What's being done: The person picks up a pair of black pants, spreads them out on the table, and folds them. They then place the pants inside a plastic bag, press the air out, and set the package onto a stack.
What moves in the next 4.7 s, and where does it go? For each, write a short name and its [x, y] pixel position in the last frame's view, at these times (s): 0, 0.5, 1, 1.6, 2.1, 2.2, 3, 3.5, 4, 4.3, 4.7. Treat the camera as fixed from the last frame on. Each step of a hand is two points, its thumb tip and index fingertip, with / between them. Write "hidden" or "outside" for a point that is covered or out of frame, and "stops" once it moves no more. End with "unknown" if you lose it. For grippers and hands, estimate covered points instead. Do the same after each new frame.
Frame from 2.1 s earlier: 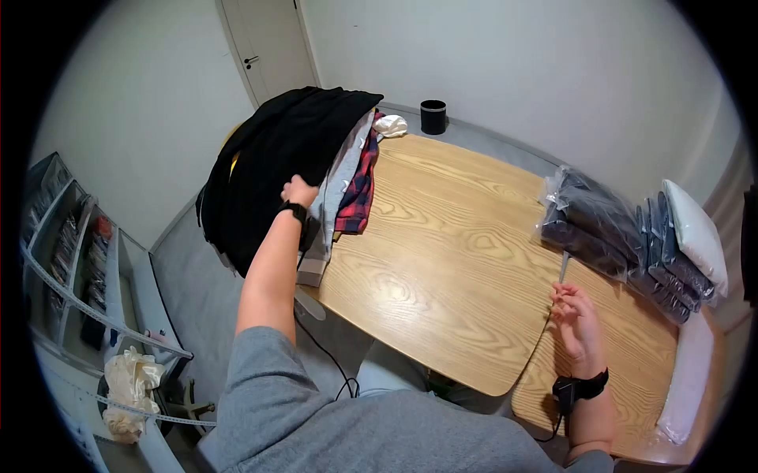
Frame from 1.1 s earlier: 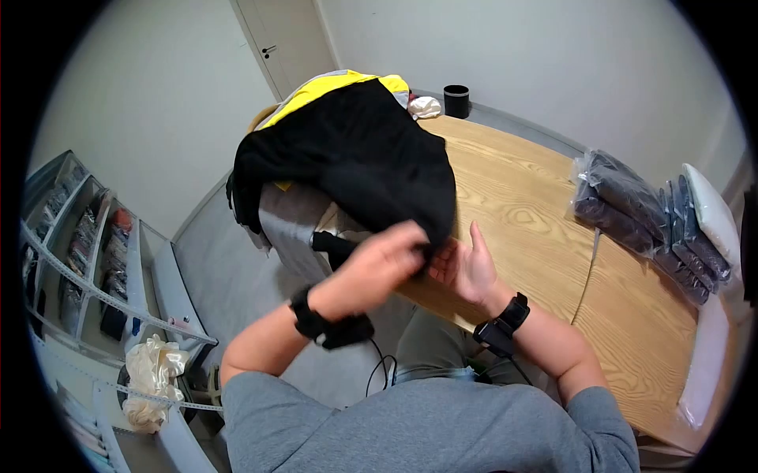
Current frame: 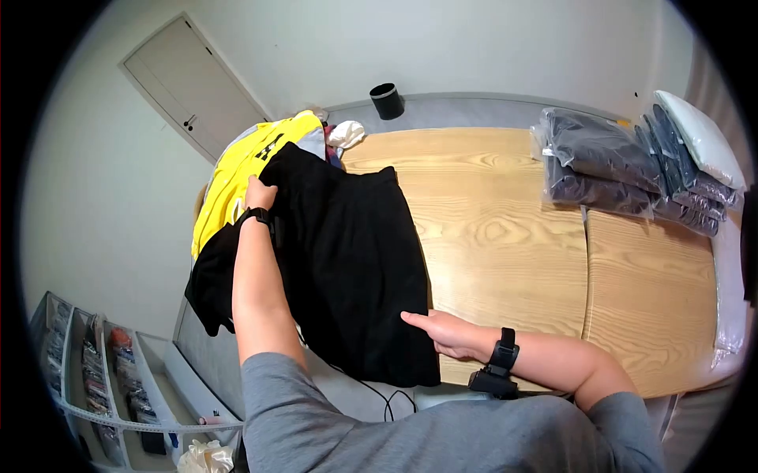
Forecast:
black pants: [343, 254] [316, 298] [297, 427] [263, 459] [224, 415] [231, 409] [267, 429] [275, 428] [203, 403] [187, 417] [196, 432]
left hand: [276, 182]/[251, 171] [210, 306]/[211, 287] [199, 445]/[187, 429] outside/[208, 463] [183, 423]/[187, 418] [205, 415]/[201, 405] [253, 432]/[223, 403] [252, 407]/[234, 389] [131, 401]/[116, 381] unknown
right hand: [402, 312]/[396, 319] [412, 295]/[423, 269] [348, 340]/[337, 321] [282, 412]/[257, 374] [212, 360]/[217, 359] [220, 379]/[228, 370] [253, 406]/[253, 398] [256, 411]/[243, 379] [333, 402]/[312, 376] [350, 412]/[334, 391] [362, 402]/[360, 387]

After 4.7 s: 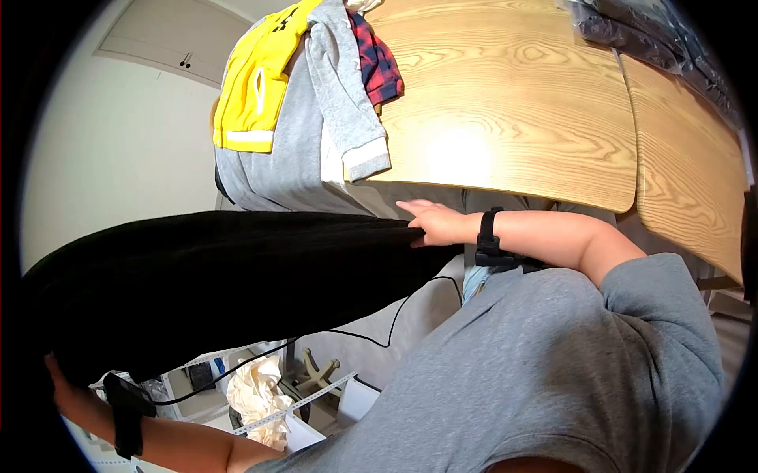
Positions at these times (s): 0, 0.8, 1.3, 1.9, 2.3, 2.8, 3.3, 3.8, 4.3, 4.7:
black pants: [219, 290] [313, 275] [612, 105] [600, 151] [592, 147] [614, 142] [617, 149] [625, 149] [624, 146] [617, 145]
right hand: [416, 244]/[412, 228] [572, 226]/[568, 211] unknown

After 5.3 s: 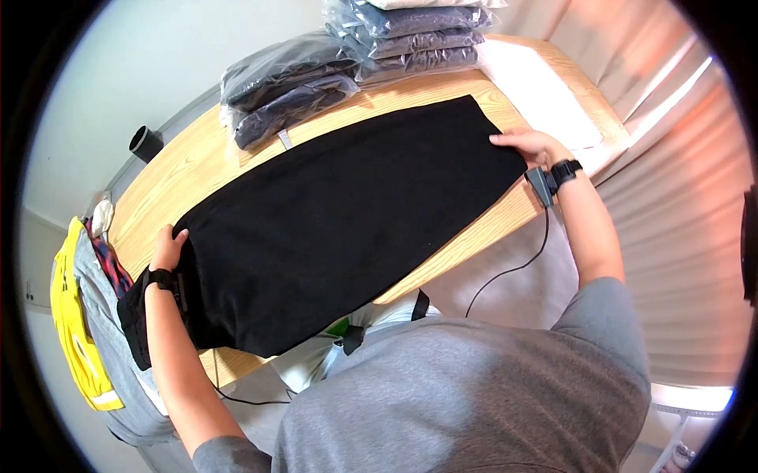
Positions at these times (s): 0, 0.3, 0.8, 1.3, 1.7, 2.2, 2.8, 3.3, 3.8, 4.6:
black pants: [329, 220] [326, 221] [270, 268] [248, 274] [257, 263] [262, 262] [249, 276] [279, 261] [273, 257] [276, 251]
left hand: [185, 228]/[173, 230] [184, 227]/[172, 227] [259, 339]/[244, 312] [149, 357]/[142, 360] [138, 341]/[136, 350] [125, 334]/[110, 337] [206, 337]/[193, 302] [259, 359]/[260, 329] [222, 332]/[217, 334] [255, 324]/[253, 302]
right hand: [491, 136]/[485, 141] [506, 147]/[512, 137] [327, 324]/[300, 298] [313, 329]/[275, 318] [310, 329]/[278, 323] [308, 340]/[278, 333] [294, 335]/[274, 324] [377, 297]/[344, 279] [395, 240]/[403, 231] [378, 213]/[398, 212]

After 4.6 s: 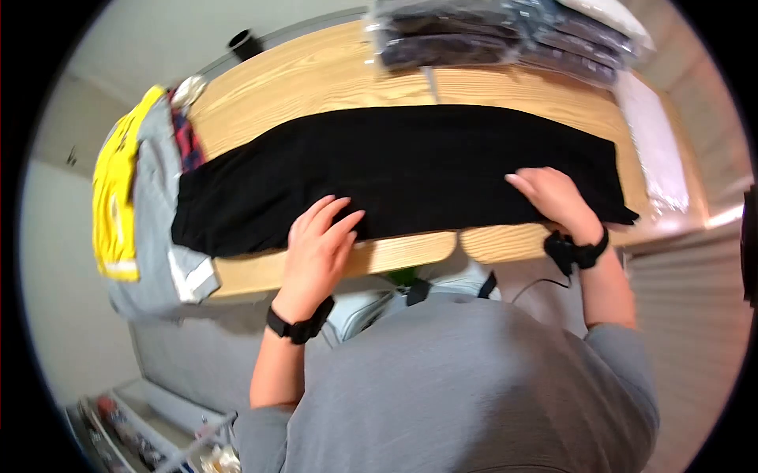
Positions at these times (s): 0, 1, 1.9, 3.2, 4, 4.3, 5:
black pants: [397, 171] [439, 162] [428, 166] [436, 162] [358, 171] [359, 168] [395, 157]
left hand: [350, 234]/[358, 211] [372, 223]/[377, 191] [388, 224]/[394, 188] [386, 224]/[393, 188] [390, 225]/[392, 190] [389, 226]/[385, 208] [392, 226]/[397, 190]
right hand: [510, 176]/[523, 184] [640, 171]/[642, 166] [626, 176]/[625, 179] [634, 153]/[636, 144] [461, 175]/[446, 127] [416, 196]/[403, 168] [442, 181]/[426, 156]

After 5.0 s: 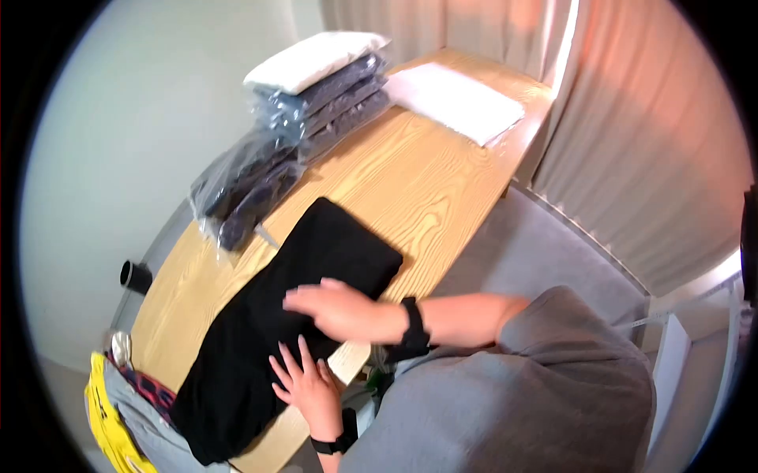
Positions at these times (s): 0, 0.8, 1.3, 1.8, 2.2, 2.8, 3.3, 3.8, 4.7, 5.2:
black pants: [278, 317] [308, 295] [294, 307] [290, 310] [290, 310] [285, 312] [298, 301] [301, 301] [271, 345] [270, 345]
right hand: [314, 311]/[291, 303] [438, 164]/[428, 163] [390, 246]/[354, 241] [375, 266]/[339, 252] [366, 282]/[334, 260] [391, 225]/[406, 206] [415, 189]/[416, 180] [373, 235]/[371, 223] [334, 319]/[293, 326] [315, 367]/[273, 352]

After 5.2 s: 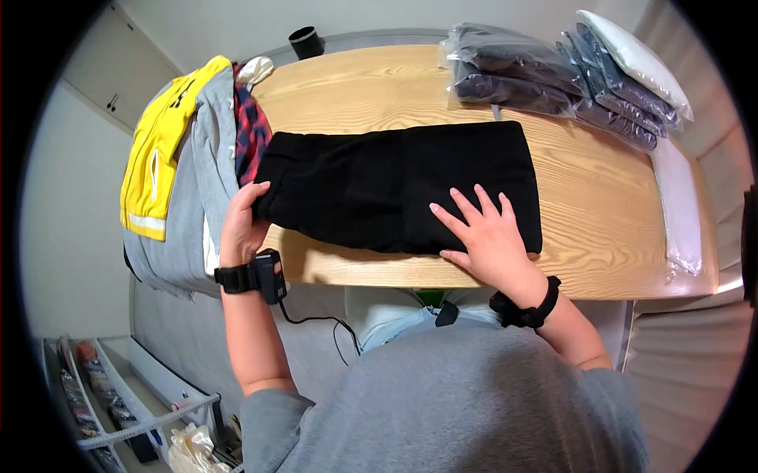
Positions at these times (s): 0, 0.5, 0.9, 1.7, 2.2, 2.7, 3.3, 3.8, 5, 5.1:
black pants: [400, 189] [474, 171] [471, 179] [473, 184] stops
clear plastic bag: hidden hidden hidden hidden hidden [684, 201] [684, 199] [593, 165] [430, 182] [393, 177]
left hand: [263, 182]/[271, 178] [538, 221]/[540, 197] [452, 260]/[485, 206] [464, 261]/[485, 227] [462, 266]/[482, 229] [466, 267]/[478, 229] [465, 266]/[478, 227] [454, 260]/[461, 226] [310, 183]/[300, 152] [286, 191]/[274, 163]
right hand: [447, 250]/[436, 204] [454, 246]/[459, 207] [467, 285]/[470, 262] [520, 161]/[521, 168] [606, 182]/[607, 164] [675, 219]/[676, 224] [694, 208]/[693, 207] [547, 164]/[539, 163] [550, 173]/[533, 196] [542, 171]/[529, 199]

